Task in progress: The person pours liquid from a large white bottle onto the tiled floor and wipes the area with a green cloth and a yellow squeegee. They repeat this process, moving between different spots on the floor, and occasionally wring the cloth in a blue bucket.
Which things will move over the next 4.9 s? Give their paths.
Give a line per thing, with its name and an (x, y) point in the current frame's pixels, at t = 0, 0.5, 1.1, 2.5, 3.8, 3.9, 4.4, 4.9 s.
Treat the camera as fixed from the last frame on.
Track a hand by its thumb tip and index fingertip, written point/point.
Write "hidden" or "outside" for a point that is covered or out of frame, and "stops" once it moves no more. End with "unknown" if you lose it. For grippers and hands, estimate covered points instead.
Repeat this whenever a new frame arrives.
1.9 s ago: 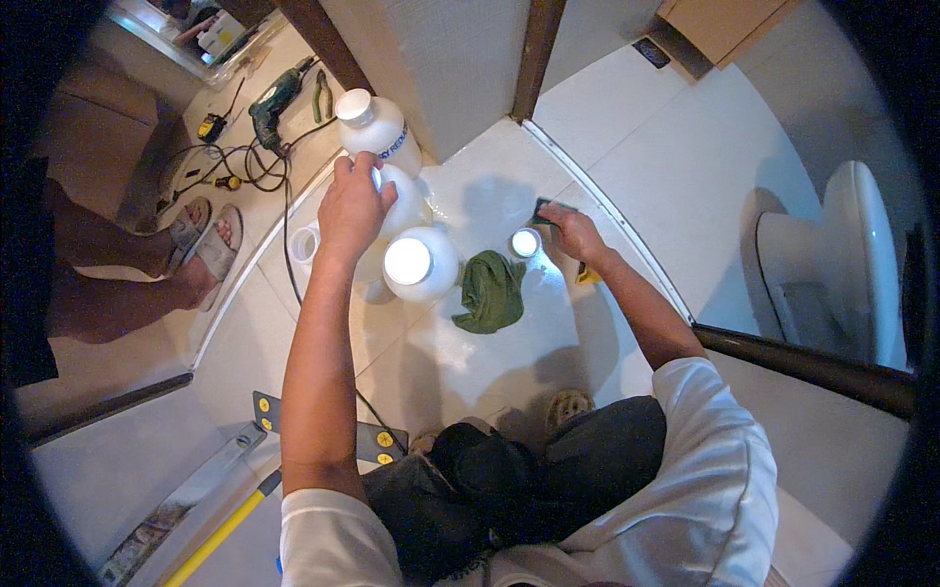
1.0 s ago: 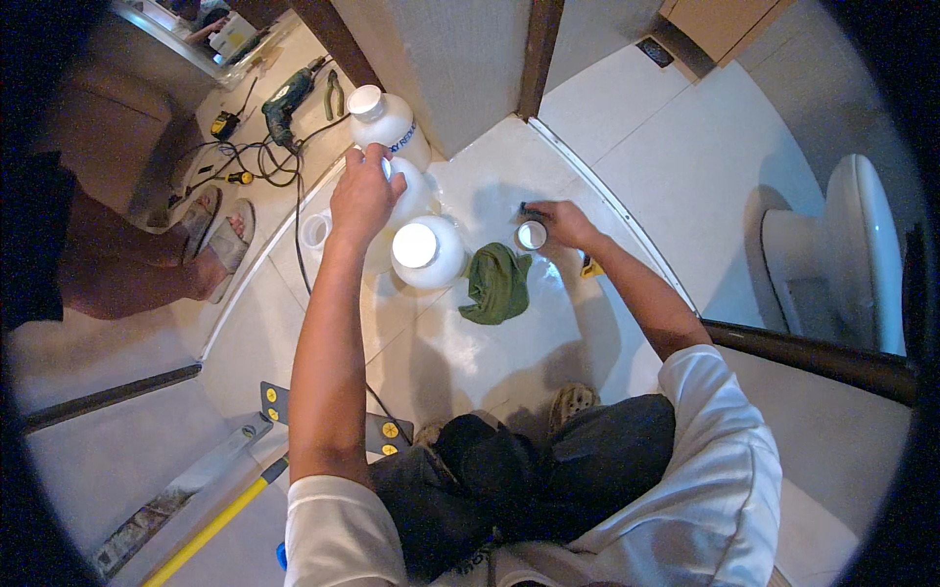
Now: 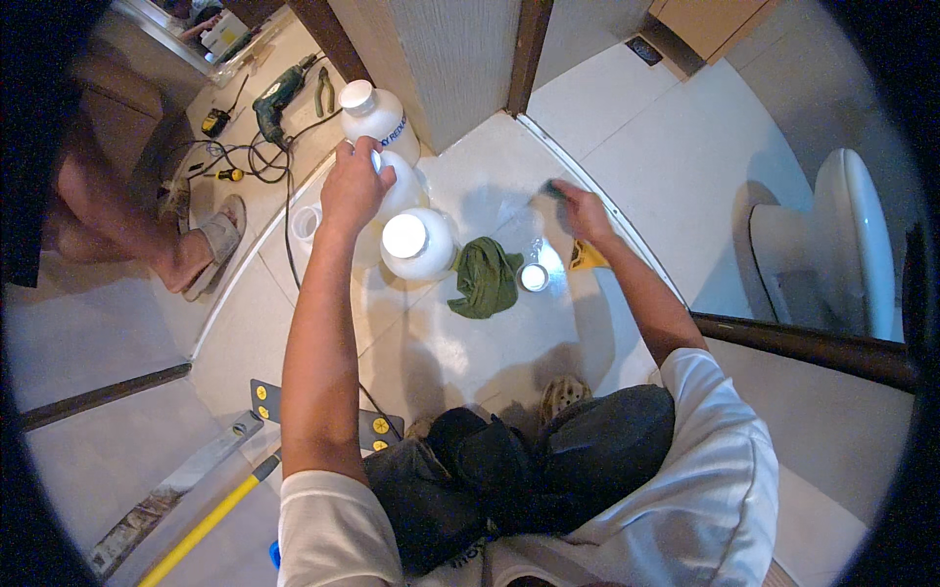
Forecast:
dark green scouring pad: (557, 191) (570, 206) (562, 188) (532, 169) (448, 212) (458, 185) (473, 230) (473, 230)
white bottle cap: (535, 277) (535, 277) (535, 277) (535, 277) (535, 277) (535, 277) (529, 274) (535, 255)
white plastic bottle: (310, 232) (310, 232) (310, 232) (310, 232) (310, 232) (310, 232) (310, 232) (339, 247)
right hand: (564, 203)/(553, 185) (576, 222)/(568, 202) (569, 207)/(561, 186) (530, 181)/(529, 173) (461, 214)/(446, 207) (481, 193)/(467, 176) (538, 285)/(525, 243) (539, 271)/(533, 233)

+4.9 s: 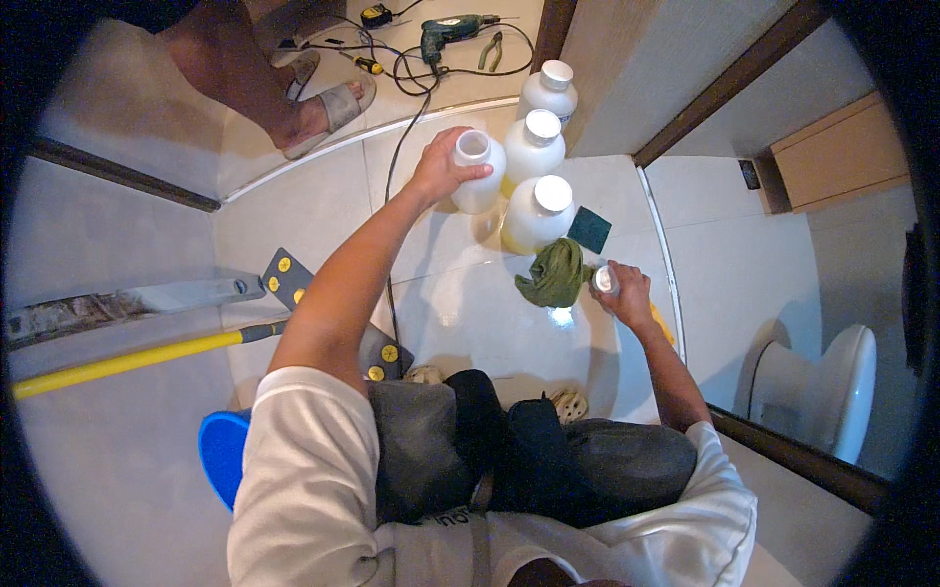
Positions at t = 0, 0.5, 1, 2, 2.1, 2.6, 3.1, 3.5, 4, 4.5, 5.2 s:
white bottle cap: (605, 279) (620, 212) (564, 252) hidden hidden hidden (542, 283) (537, 282) (537, 290) (480, 222) (432, 192)
white plastic bottle: (476, 173) (488, 243) (527, 282) hidden hidden hidden (528, 295) (531, 295) (529, 294) (497, 249) (443, 205)
left hand: (491, 173)/(472, 133) (498, 260)/(483, 211) (533, 295)/(528, 243) (537, 313)/(543, 261) (534, 314)/(543, 267) (529, 313)/(543, 265) (543, 313)/(555, 259) (540, 313)/(547, 245) (537, 319)/(547, 243) (499, 258)/(491, 211) (524, 213)/(519, 149)
right hand: (598, 295)/(610, 262) (609, 239)/(624, 190) (571, 276)/(566, 226) (542, 300)/(508, 284) (540, 301)/(507, 284) (539, 303)/(511, 298) (533, 290)/(544, 250) (549, 295)/(546, 259) (551, 313)/(529, 276) (593, 262)/(604, 229) (546, 276)/(553, 255)

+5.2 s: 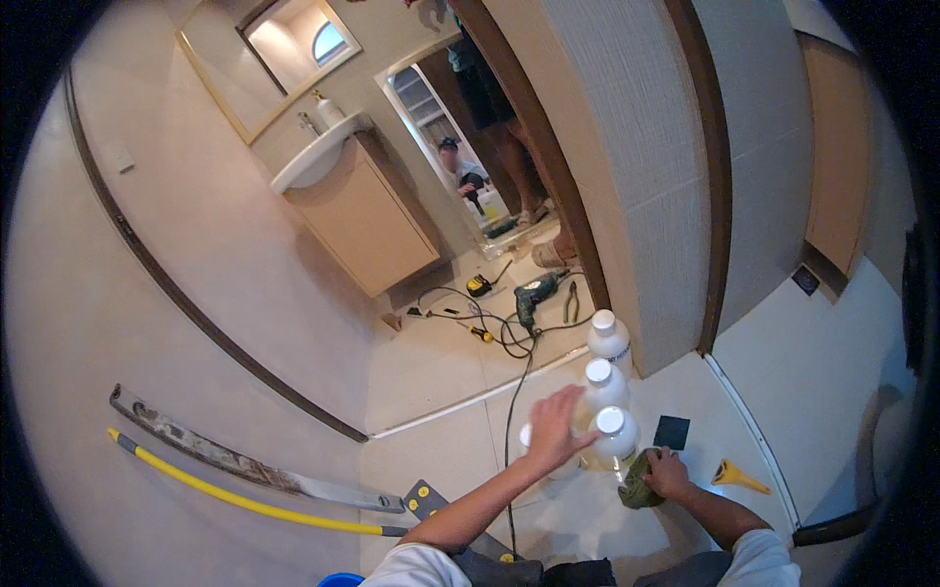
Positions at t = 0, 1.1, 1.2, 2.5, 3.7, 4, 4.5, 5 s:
dark green scouring pad: (671, 431) (671, 431) (671, 431) (668, 426) (713, 430) (711, 398) (675, 413) (641, 443)
white degreaser bottle with yellow liquid: (611, 437) (593, 447) stops
green cloth: (640, 481) (648, 493) (652, 495) (735, 539) stops
left hand: (598, 434)/(582, 389) (593, 451)/(594, 423) (590, 455)/(591, 425) (675, 463)/(681, 446) (597, 481)/(601, 448) (616, 489)/(623, 457) (605, 498)/(610, 469) (607, 512)/(614, 485)
right hand: (644, 477)/(648, 457) (651, 468)/(648, 466) (652, 471)/(648, 469) (747, 490)/(756, 476) (714, 448)/(720, 423) (709, 418)/(708, 405) (685, 425)/(681, 417) (648, 468)/(644, 448)

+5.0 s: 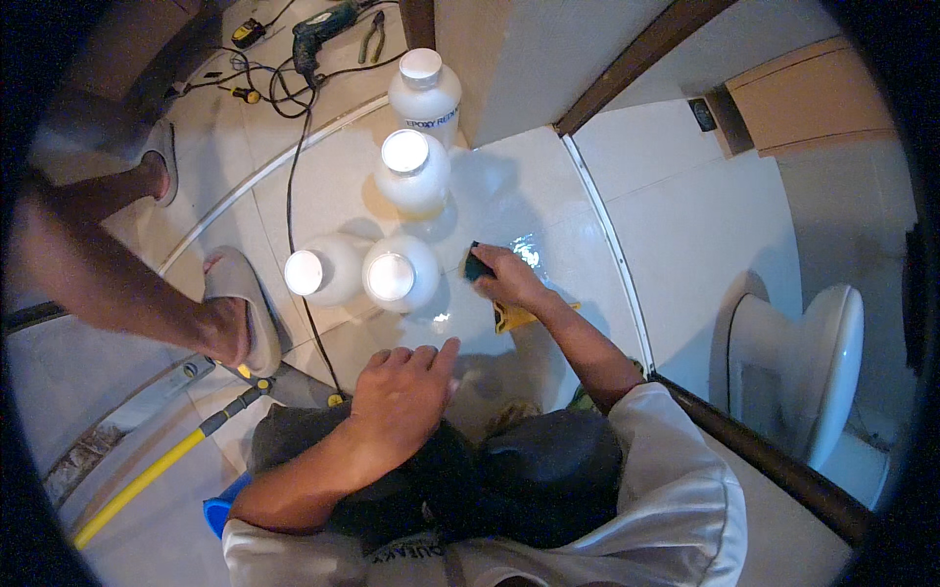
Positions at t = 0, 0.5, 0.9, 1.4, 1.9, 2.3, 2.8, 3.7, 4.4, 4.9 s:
yellow scraper: (517, 316) (576, 236) (567, 236) (565, 237) (566, 205) (564, 213) (570, 198) (579, 279) (598, 280) (562, 321)
left hand: (445, 390)/(448, 346) (443, 405)/(446, 356) (443, 406)/(446, 358) (443, 404)/(444, 358) (443, 413)/(446, 364) (443, 404)/(444, 355) (452, 410)/(452, 361) (453, 422)/(455, 373) (438, 385)/(437, 334) (436, 389)/(431, 343)
right hand: (483, 275)/(477, 247) (584, 262)/(588, 247) (578, 249)/(581, 229) (576, 249)/(579, 232) (575, 222)/(577, 205) (575, 223)/(576, 205) (577, 211)/(578, 194) (594, 300)/(589, 271) (603, 290)/(604, 274) (575, 330)/(569, 304)

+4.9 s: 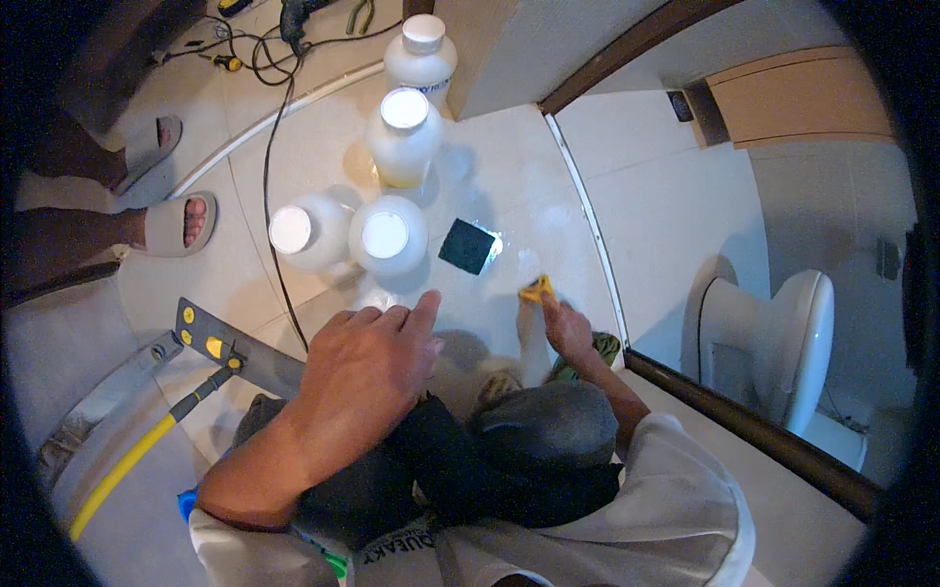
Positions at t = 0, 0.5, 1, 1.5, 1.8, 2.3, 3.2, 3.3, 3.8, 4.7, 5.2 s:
white degreaser bottle with yellow liquid: (389, 236) (389, 236) (389, 236) (389, 236) (389, 236) (389, 236) (389, 236) (389, 236) (389, 236) (409, 202) (271, 61)
green cloth: (590, 355) (590, 355) (590, 355) (590, 355) (590, 355) (589, 352) (538, 142) (534, 138) (512, 138) (509, 150) (518, 193)
yellow scraper: (540, 293) (516, 250) (517, 303) (513, 337) (458, 319) (492, 321) stops
left hand: (433, 349)/(427, 301) (449, 351)/(442, 303) (437, 337)/(428, 292) (425, 325)/(416, 289) (443, 304)/(443, 271) (408, 279)/(411, 241) (350, 247)/(347, 214) (349, 241)/(346, 211) (402, 249)/(380, 175) (365, 240)/(356, 179) (189, 42)/(172, 10)
right hand: (552, 304)/(546, 277) (530, 285)/(524, 259) (523, 328)/(518, 302) (512, 358)/(505, 333) (482, 333)/(480, 307) (598, 328)/(614, 319) (535, 126)/(551, 116) (532, 122)/(547, 113) (479, 135)/(486, 118) (438, 169)/(437, 138) (442, 209)/(429, 186)

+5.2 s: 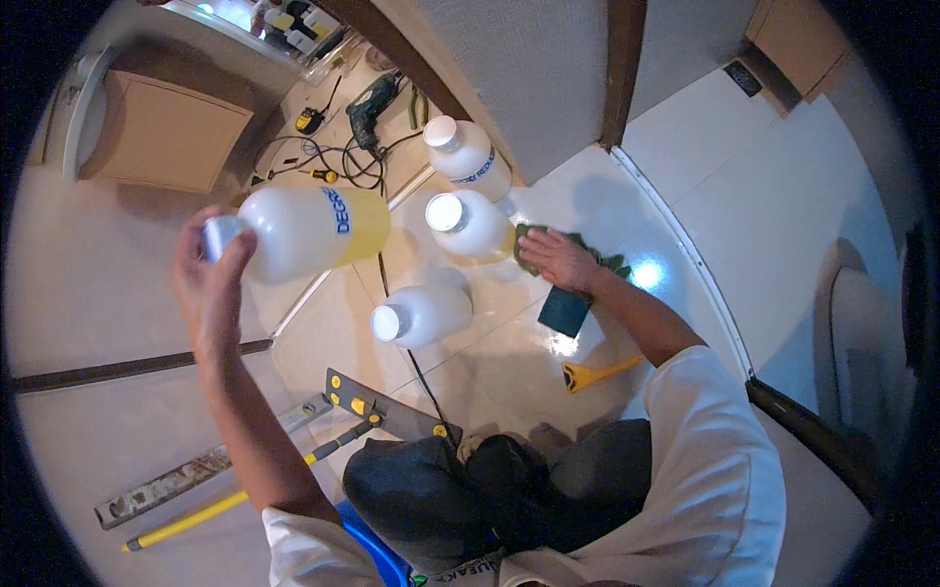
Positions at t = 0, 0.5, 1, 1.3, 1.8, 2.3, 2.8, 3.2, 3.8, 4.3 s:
dark green scouring pad: (566, 310) (566, 310) (566, 310) (566, 310) (566, 310) (566, 310) (566, 310) (531, 351) (513, 392) (528, 386)
white bottle cap: (386, 323) (386, 323) (386, 323) (386, 323) (375, 267) (365, 235) stops
white plastic bottle: (423, 316) (423, 316) (423, 316) (423, 316) (419, 278) (401, 243) stops
white degreaser bottle with yellow liquid: (304, 233) (394, 193) (403, 181) stops
green cloth: (566, 255) (612, 215) (587, 206) (564, 269) (628, 268) (594, 273) (579, 247) (512, 296) (510, 360) (713, 379)
yellow scraper: (596, 373) (596, 373) (596, 373) (596, 373) (596, 373) (596, 373) (585, 376) (519, 363) (521, 402) (514, 386)
left hand: (247, 233)/(225, 209) (381, 188)/(365, 168) (396, 193)/(366, 165) (404, 324)/(381, 277) (390, 283)/(375, 252) (465, 315)/(467, 285) (591, 387)/(589, 375) (533, 372)/(532, 366) (535, 409)/(538, 398) (520, 395)/(523, 385)
right hand: (537, 271)/(519, 253) (586, 201)/(601, 175) (560, 205)/(554, 179) (535, 272)/(520, 256) (600, 257)/(612, 229) (601, 249)/(586, 223) (582, 245)/(582, 217) (513, 301)/(496, 284) (505, 360)/(485, 356) (702, 375)/(721, 360)

